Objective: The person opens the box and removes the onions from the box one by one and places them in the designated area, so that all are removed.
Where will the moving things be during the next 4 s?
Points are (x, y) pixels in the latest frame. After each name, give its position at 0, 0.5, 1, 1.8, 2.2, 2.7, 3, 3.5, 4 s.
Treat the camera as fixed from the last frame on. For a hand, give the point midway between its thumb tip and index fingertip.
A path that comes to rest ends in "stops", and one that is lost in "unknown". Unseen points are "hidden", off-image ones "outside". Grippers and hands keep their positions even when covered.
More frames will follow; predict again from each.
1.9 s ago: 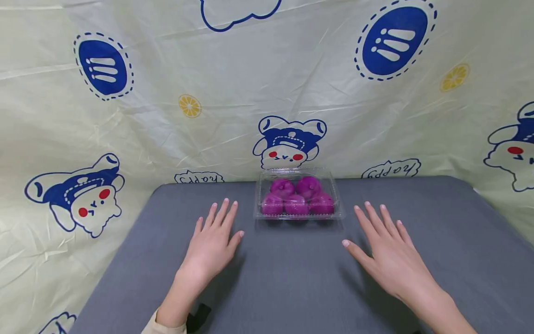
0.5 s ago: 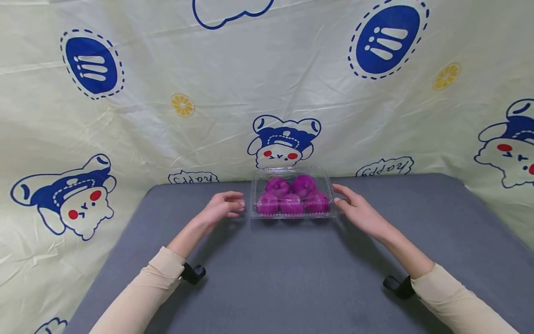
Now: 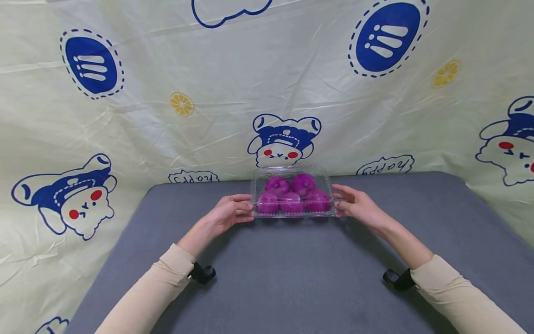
clear plastic clamshell box: (293, 195) (293, 194) (291, 196) (286, 219) (287, 236) (288, 257) stops
purple onion: (317, 201) (317, 202) (318, 206) (316, 230) (318, 248) (321, 268) (320, 272) (319, 271) (319, 262)
purple onion: (304, 185) (305, 185) (304, 186) (300, 206) (301, 221) (302, 239) stops
left hand: (261, 201) (262, 201) (258, 203) (248, 229) (245, 247) (245, 267) (246, 271) (244, 268) (239, 267)
right hand: (342, 194) (343, 195) (345, 198) (346, 222) (347, 238) (349, 256) (349, 261) (348, 261) (340, 247)

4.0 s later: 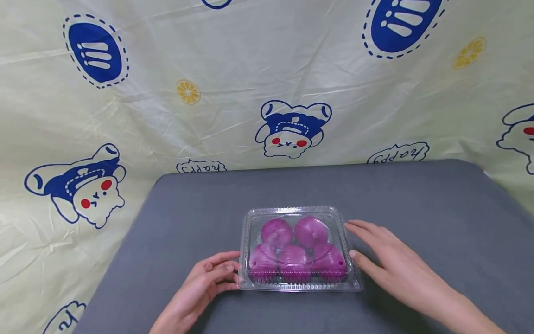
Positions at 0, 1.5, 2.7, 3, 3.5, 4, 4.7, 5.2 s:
left hand: (248, 257) (253, 263) (254, 267) (254, 268) (254, 270) (254, 270) (254, 267) (254, 263)
right hand: (351, 239) (257, 279) (257, 287) (257, 283) (256, 283) (254, 286) (252, 282) (254, 275)

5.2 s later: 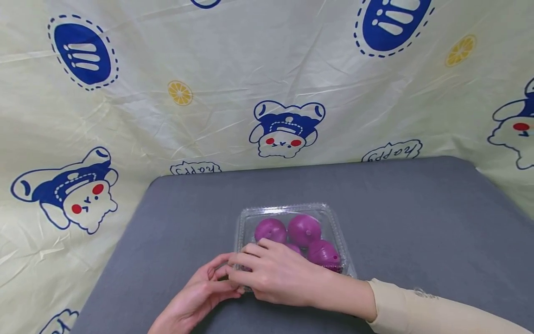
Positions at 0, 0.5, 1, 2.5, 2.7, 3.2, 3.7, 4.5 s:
right hand: (249, 277) (257, 278) (290, 270) (329, 257) (331, 258) (325, 260) (336, 245) (343, 210)

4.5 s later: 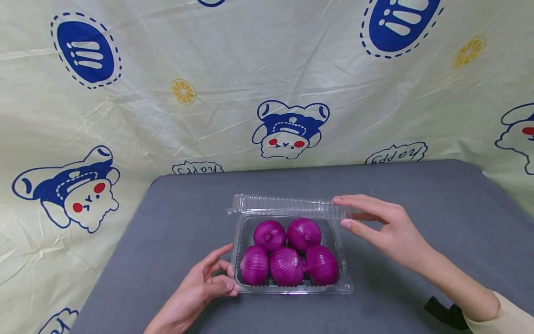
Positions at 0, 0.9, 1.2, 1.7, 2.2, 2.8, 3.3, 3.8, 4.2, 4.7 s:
right hand: (347, 213) (345, 162) (342, 155) (337, 157) (333, 163) (332, 177) (330, 182) (336, 181) (335, 185) (332, 214)

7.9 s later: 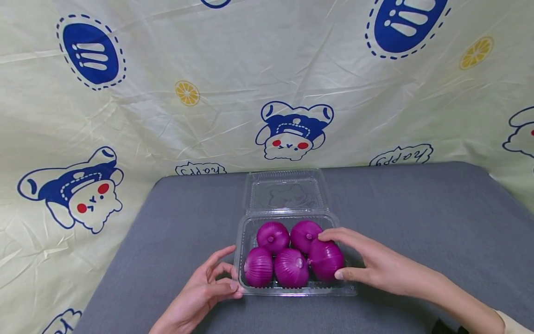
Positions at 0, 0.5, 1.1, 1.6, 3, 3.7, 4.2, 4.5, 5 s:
purple onion: (326, 260) (330, 250) (331, 246) (334, 241) (358, 229) (373, 223) (379, 222) (382, 222) (383, 223)
right hand: (334, 255) (338, 246) (341, 242) (344, 236) (372, 226) (384, 221) (388, 218) (392, 220) (392, 221)

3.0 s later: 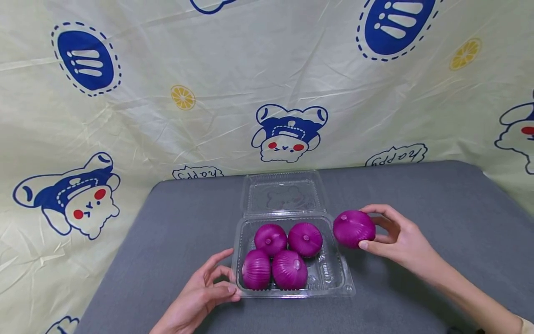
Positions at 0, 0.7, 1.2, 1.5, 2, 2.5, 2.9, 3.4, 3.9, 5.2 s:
purple onion: (354, 229) (369, 223) (375, 222) (378, 222) stops
right hand: (367, 226) (380, 220) (384, 217) (388, 219) (388, 220) (387, 221) (379, 222) (349, 234) (324, 239) (313, 243)

